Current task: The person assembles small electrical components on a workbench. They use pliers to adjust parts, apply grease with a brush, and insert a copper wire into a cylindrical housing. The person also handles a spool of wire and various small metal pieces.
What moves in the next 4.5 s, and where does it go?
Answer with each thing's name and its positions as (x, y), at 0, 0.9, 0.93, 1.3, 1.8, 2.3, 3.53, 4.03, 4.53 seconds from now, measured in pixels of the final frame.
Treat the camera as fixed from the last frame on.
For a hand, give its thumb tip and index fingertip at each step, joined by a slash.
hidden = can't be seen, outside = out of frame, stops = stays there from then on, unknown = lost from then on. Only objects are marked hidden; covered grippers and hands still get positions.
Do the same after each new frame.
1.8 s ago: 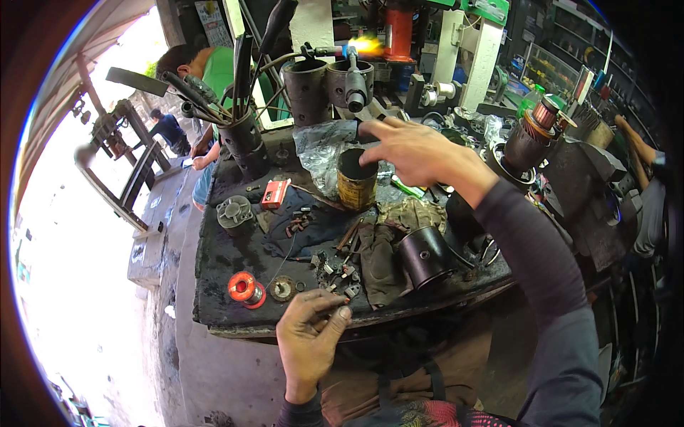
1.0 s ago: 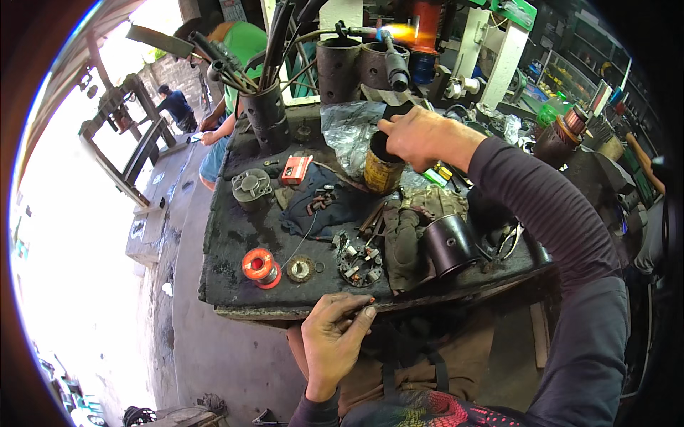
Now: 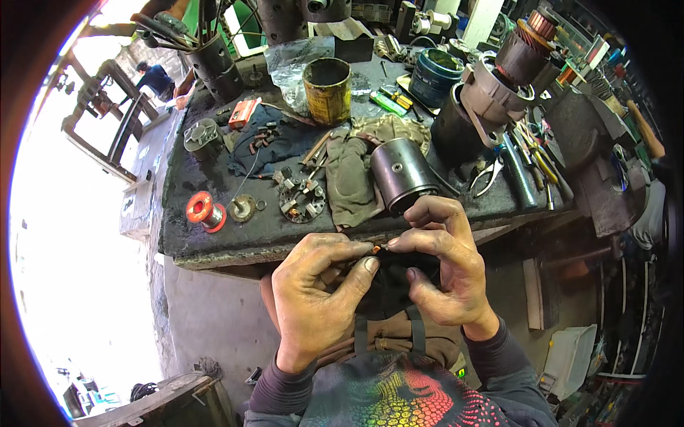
carbon brush with copper lead: (375, 250) (392, 251) (392, 253) (397, 256) (386, 260) (276, 207) (274, 213) stops
carbon brush with copper lead: (279, 177) (279, 177) (279, 177) (279, 177) (279, 177) (279, 177) (355, 263) (374, 254) (383, 259)
left hand: (369, 263)/(365, 247) (384, 263)/(381, 243) (385, 264)/(381, 243) (381, 266)/(382, 247) (374, 267)/(370, 252) (276, 220)/(266, 212) (350, 264)/(354, 243) (372, 267)/(371, 250) (378, 270)/(379, 256)
right hand: (416, 280)/(394, 245) (424, 272)/(405, 244) (424, 272)/(405, 245) (427, 277)/(409, 249) (429, 275)/(412, 253) (414, 285)/(405, 262) (381, 257)/(396, 202) (408, 267)/(402, 235) (413, 277)/(398, 248)

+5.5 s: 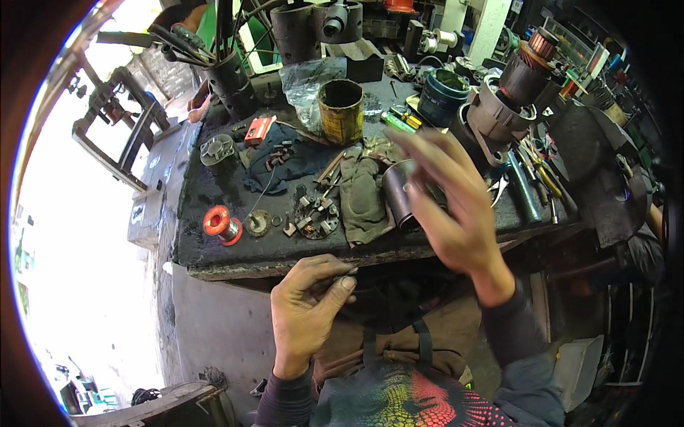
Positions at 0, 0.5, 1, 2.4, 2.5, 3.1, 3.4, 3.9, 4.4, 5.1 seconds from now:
round brush holder plate: (316, 216) (316, 216) (316, 216) (323, 213) (323, 212) (341, 240) (338, 239) (343, 245) (347, 249) (348, 258)
carbon brush with copper lead: (352, 272) (308, 286) (305, 258) (367, 277) (362, 274) (346, 264) (344, 263) (348, 262) (349, 266) (359, 274)
left hand: (351, 279)/(349, 263) (308, 296)/(305, 284) (305, 270)/(288, 249) (319, 232)/(319, 217) (320, 232)/(320, 217) (329, 268)/(333, 243) (324, 269)/(331, 242) (330, 274)/(336, 248) (333, 276)/(333, 236) (335, 270)/(331, 253)
right hand: (420, 196)/(397, 137) (379, 153)/(363, 107) (379, 215)/(378, 207) (386, 283)/(380, 268) (381, 281)/(375, 265) (367, 275)/(354, 258) (366, 274)/(351, 256) (366, 273)/(357, 255) (360, 275)/(351, 246) (377, 284)/(360, 261)

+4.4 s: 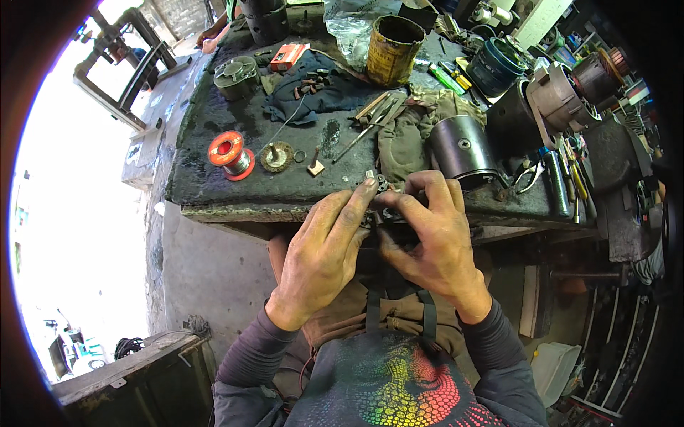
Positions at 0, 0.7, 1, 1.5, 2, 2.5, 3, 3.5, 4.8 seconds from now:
round brush holder plate: (383, 201) (380, 212) (377, 213) (354, 263) (366, 301) (371, 300) (371, 298) (322, 103) hidden
carbon brush with copper lead: (378, 221) (387, 231) (385, 231) (418, 263) (398, 314) (399, 313) (398, 314) (383, 200) hidden
black cylindrical motor housing: (463, 151) (463, 151) (463, 151) (463, 151) (463, 151) (463, 151) (463, 151) (463, 151) (451, 127)
left hand: (359, 230)/(373, 182) (363, 223)/(355, 203) (360, 221)/(352, 203) (330, 245)/(353, 227) (358, 275)/(390, 268) (374, 271)/(399, 267) (376, 267)/(399, 263) (309, 72)/(306, 74) (430, 146)/(450, 87)
right hand: (391, 233)/(388, 197) (405, 246)/(394, 217) (411, 245)/(400, 225) (442, 266)/(432, 247) (427, 310)/(410, 303) (424, 308)/(408, 295) (422, 313)/(409, 302) (404, 216)/(404, 198) (510, 198)/(515, 170)

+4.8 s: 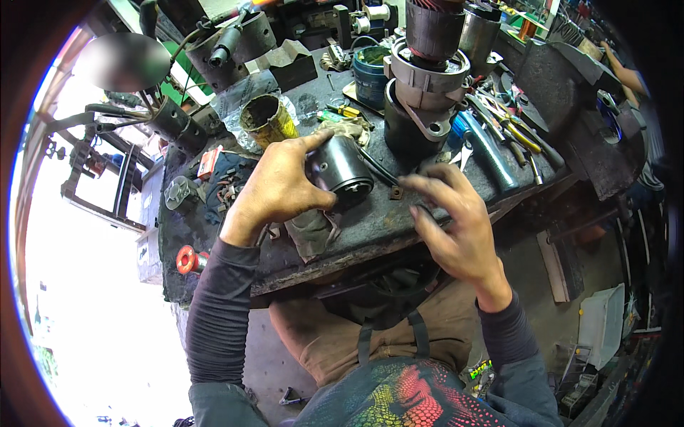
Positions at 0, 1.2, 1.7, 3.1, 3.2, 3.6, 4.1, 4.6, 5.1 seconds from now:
red spool of solder wire: (191, 260) (191, 260) (191, 260) (191, 260) (191, 260) (191, 260) (191, 260) (198, 259) (158, 282)
black cylindrical motor housing: (341, 171) (357, 162) (330, 183) stops
large soldering iron: (228, 43) (228, 43) (228, 43) (228, 27) (229, 28) (231, 26) (258, 68) (404, 210) (410, 247)
left hand: (326, 199)/(330, 131) (359, 199)/(326, 131) (82, 70)/(90, 66) (162, 62)/(158, 61) (162, 63)/(158, 62) (164, 62)/(159, 63) (84, 64)/(83, 54) (216, 270)/(187, 237) (158, 268)/(154, 257)
right hand: (417, 213)/(407, 183) (350, 104)/(340, 86) (279, 21)/(274, 53) (224, 34)/(227, 60) (224, 35)/(227, 61) (226, 36)/(228, 61) (305, 156)/(297, 134) (425, 280)/(428, 266) (417, 307)/(424, 296)

